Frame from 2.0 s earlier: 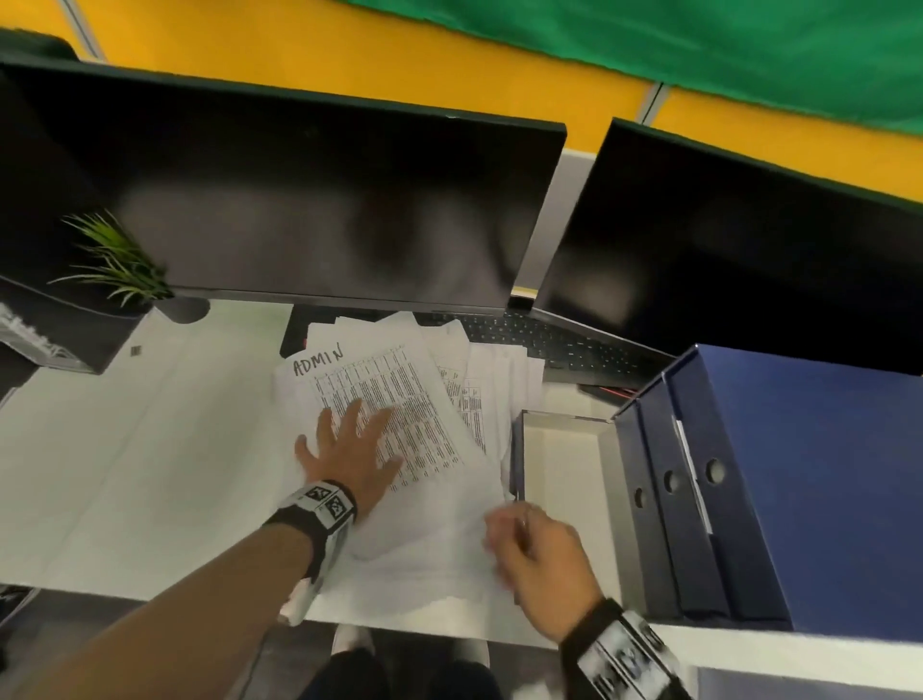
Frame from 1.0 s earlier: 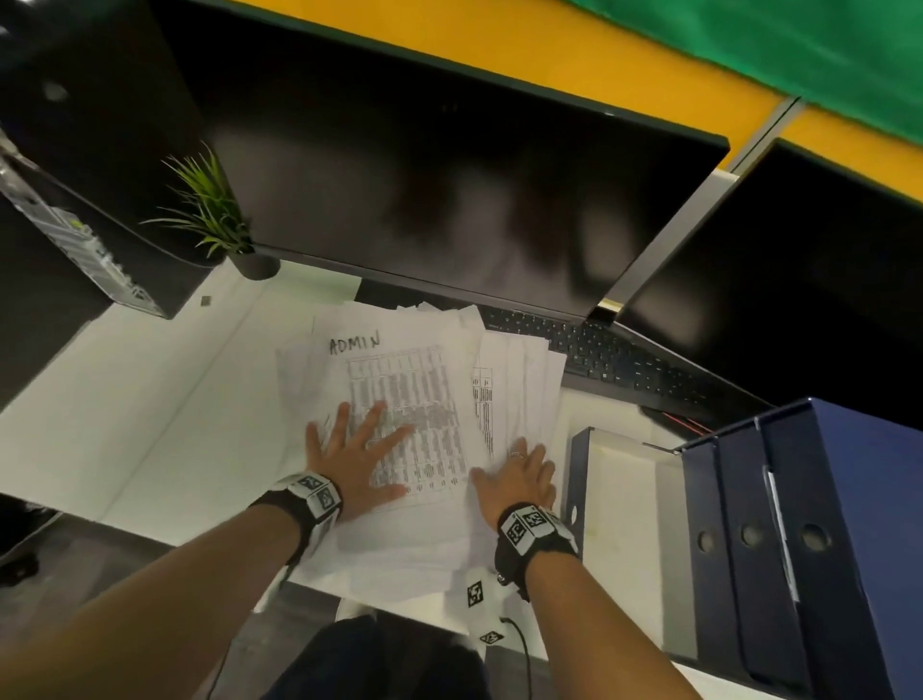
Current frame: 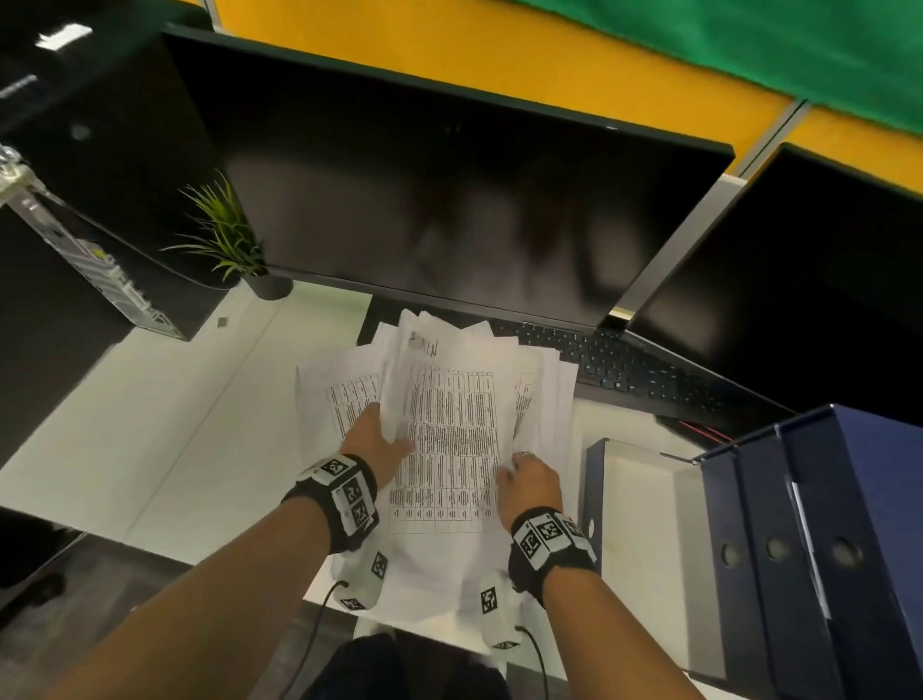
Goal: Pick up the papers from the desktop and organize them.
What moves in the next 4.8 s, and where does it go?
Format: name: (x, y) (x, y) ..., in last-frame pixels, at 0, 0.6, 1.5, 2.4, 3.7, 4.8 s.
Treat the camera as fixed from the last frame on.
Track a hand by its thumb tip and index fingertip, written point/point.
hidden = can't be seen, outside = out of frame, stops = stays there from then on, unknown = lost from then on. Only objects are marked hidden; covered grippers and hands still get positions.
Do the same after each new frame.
stack of white printed papers: (450, 445) (357, 416) (422, 457) (436, 464) (347, 427) (414, 496)
left hand: (410, 437)/(392, 417) (318, 418)/(301, 415) (386, 451)/(366, 438) (390, 418)/(385, 427) (301, 428)/(291, 408) (366, 434)/(362, 438)
right hand: (508, 462)/(510, 462) (461, 444)/(517, 436) (656, 330)/(667, 320) (511, 440)/(519, 405) (460, 454)/(525, 431) (635, 313)/(646, 293)

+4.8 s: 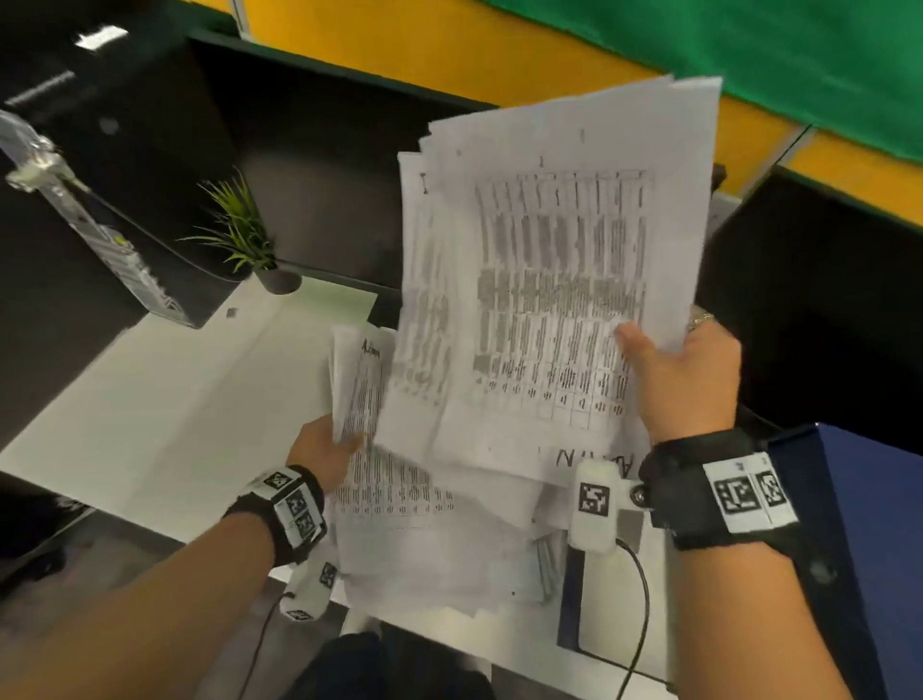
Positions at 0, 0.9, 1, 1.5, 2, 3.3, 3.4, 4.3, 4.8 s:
stack of white printed papers: (404, 491) (406, 459) (405, 446) (439, 302) (437, 370) (316, 309) (314, 306) (364, 424) (362, 472)
left hand: (361, 427)/(357, 431) (367, 446)/(350, 432) (367, 438)/(356, 417) (361, 359)/(355, 334) (379, 379)/(377, 349) (283, 341)/(270, 318) (281, 340)/(268, 316) (331, 426)/(304, 426) (321, 452)/(320, 457)
right hand: (622, 322)/(634, 303) (465, 469)/(480, 447) (461, 457)/(495, 429) (500, 358)/(512, 337) (498, 388)/(514, 366) (406, 490)/(471, 451) (417, 488)/(478, 443) (560, 408)/(577, 424) (504, 425)/(520, 416)

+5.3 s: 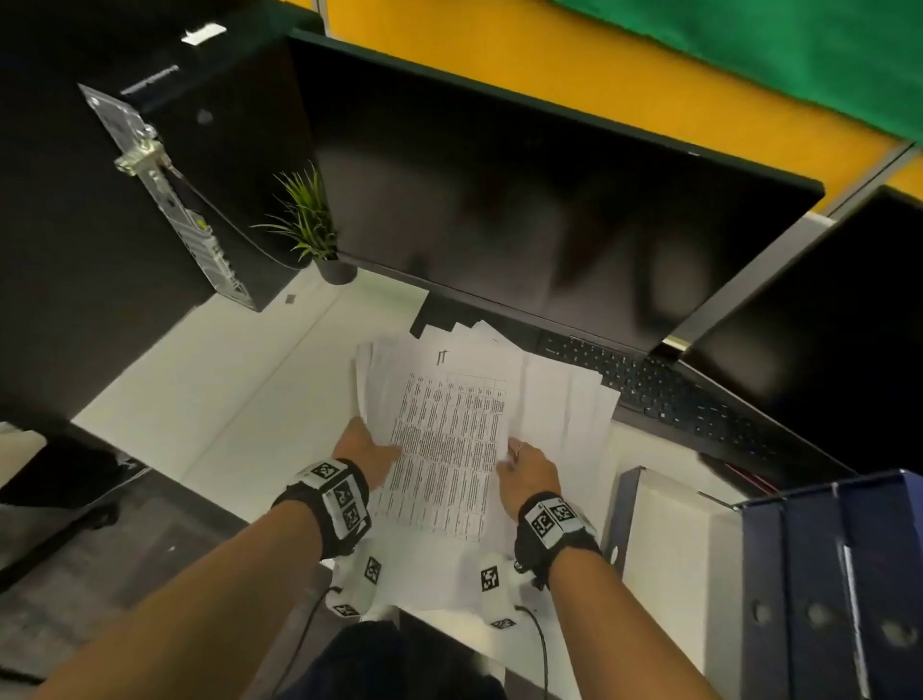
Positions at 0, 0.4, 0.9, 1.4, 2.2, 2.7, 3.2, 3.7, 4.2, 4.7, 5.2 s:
stack of white printed papers: (440, 462) (390, 403) (381, 397) (439, 463) (415, 449) (384, 407) (385, 412) (386, 429) (420, 500) (457, 484) (452, 478)
left hand: (396, 439)/(377, 433) (336, 399)/(319, 380) (330, 395)/(321, 378) (401, 446)/(392, 435) (371, 436)/(358, 413) (336, 402)/(323, 381) (342, 407)/(324, 390) (342, 424)/(328, 406) (381, 453)/(380, 458) (403, 430)/(374, 427) (407, 437)/(391, 422)
right hand: (512, 460)/(510, 442) (497, 468)/(567, 451) (504, 475)/(535, 466) (698, 378)/(701, 384) (536, 454)/(561, 447) (492, 458)/(558, 452) (541, 456)/(590, 450) (631, 424)/(632, 421) (625, 377)/(623, 371) (561, 478)/(574, 453) (528, 473)/(542, 458)

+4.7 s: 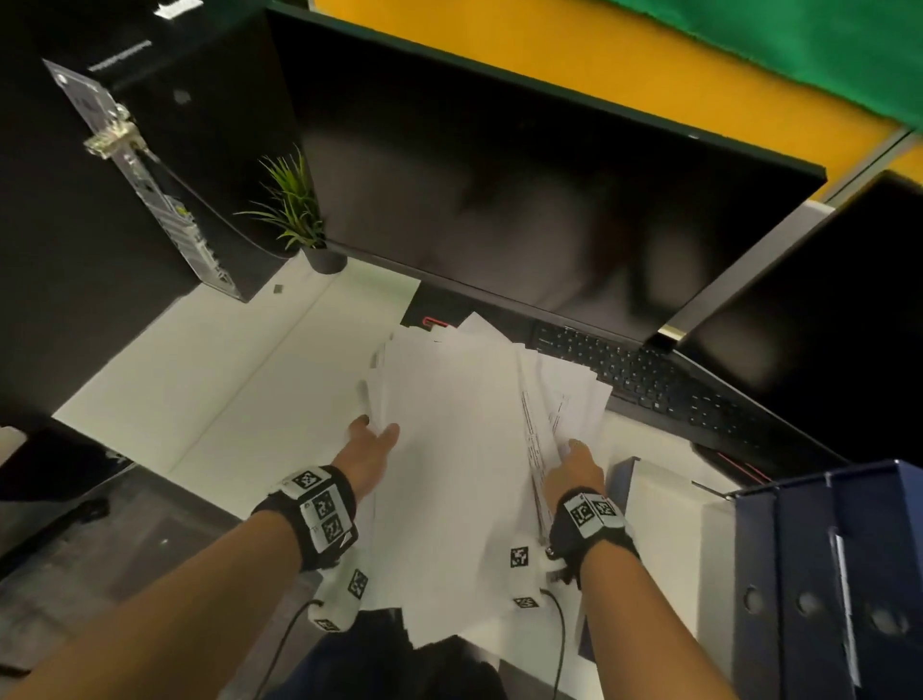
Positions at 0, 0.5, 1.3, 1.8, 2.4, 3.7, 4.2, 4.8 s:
stack of white printed papers: (450, 476) (445, 470) (483, 363) (494, 380) (497, 377) (444, 286) (423, 280) (418, 448)
left hand: (395, 423)/(365, 419) (399, 430)/(383, 414) (440, 388)/(403, 332) (434, 405)/(417, 365) (456, 391)/(438, 318) (393, 325)/(380, 305) (378, 320)/(366, 302) (392, 432)/(364, 431)
right hand: (554, 469)/(568, 444) (522, 465)/(536, 449) (535, 405)/(564, 370) (525, 407)/(550, 384) (560, 368)/(619, 310) (488, 477)/(541, 452) (505, 475)/(585, 457) (648, 424)/(643, 424)

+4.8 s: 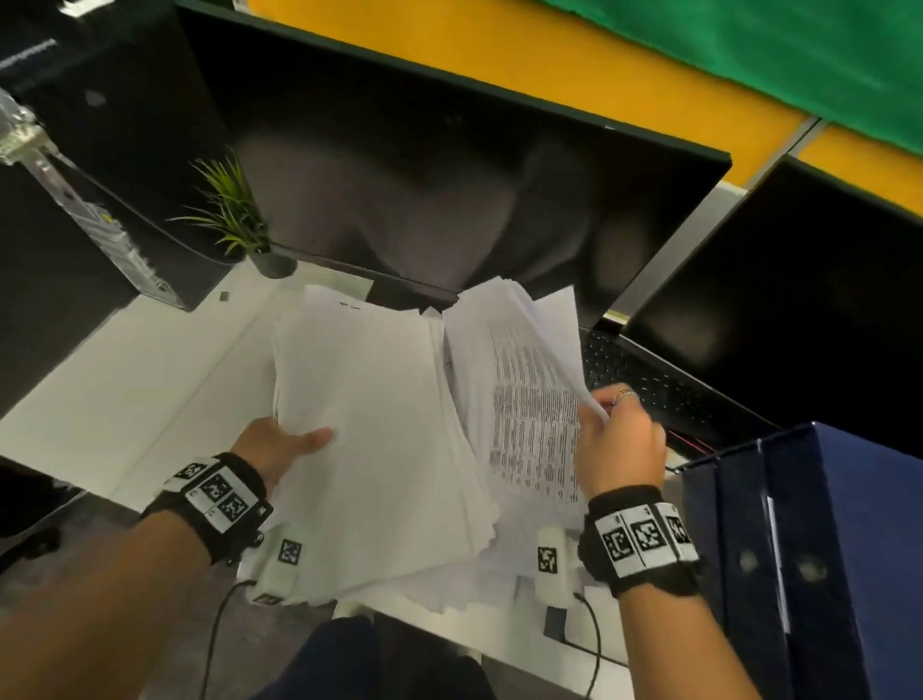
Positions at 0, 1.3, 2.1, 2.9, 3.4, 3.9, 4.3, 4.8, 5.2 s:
stack of white printed papers: (375, 447) (381, 458) (366, 445) (396, 504) (400, 485) (387, 462) (426, 312) (442, 369) (444, 382)
left hand: (345, 433)/(320, 435) (334, 444)/(309, 411) (318, 434)/(297, 402) (324, 399)/(330, 414) (340, 430)/(297, 419) (331, 428)/(330, 404) (333, 339)/(328, 315) (354, 343)/(347, 322) (384, 389)/(366, 362)
right hand: (591, 406)/(587, 406) (485, 445)/(506, 441) (465, 458)/(496, 457) (548, 341)/(563, 320) (490, 479)/(496, 457) (449, 445)/(514, 406) (533, 358)/(549, 333) (522, 355)/(543, 332) (492, 411)/(505, 397)

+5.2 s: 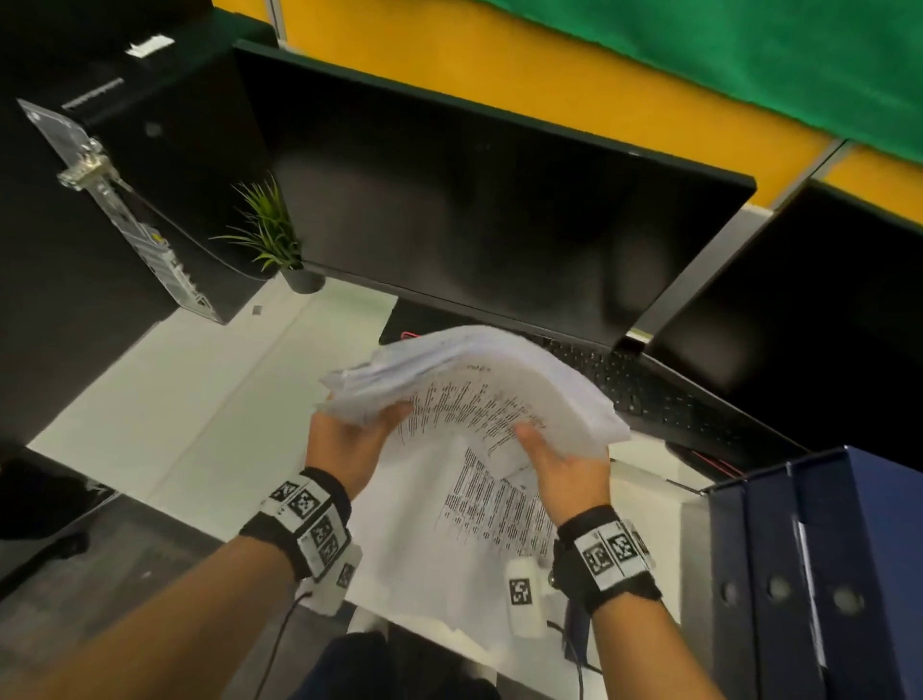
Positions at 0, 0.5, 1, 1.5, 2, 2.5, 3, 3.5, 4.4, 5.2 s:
stack of white printed papers: (469, 397) (469, 357) (372, 383) (360, 392) (412, 484) (421, 474) (407, 468) (389, 470) (440, 480) (452, 480)
left hand: (410, 403)/(394, 376) (393, 362)/(391, 360) (319, 389)/(304, 368) (307, 397)/(295, 375) (391, 457)/(354, 466) (368, 428)/(351, 433) (366, 456)/(348, 431) (342, 455)/(324, 429) (369, 412)/(365, 428) (391, 430)/(352, 408)
right hand: (516, 427)/(528, 413) (512, 469)/(587, 466) (482, 503)/(567, 467) (520, 481)/(544, 481) (670, 373)/(685, 364) (496, 459)/(502, 435) (525, 468)/(546, 491) (544, 467)/(548, 458) (513, 467)/(545, 441) (535, 467)/(539, 459)

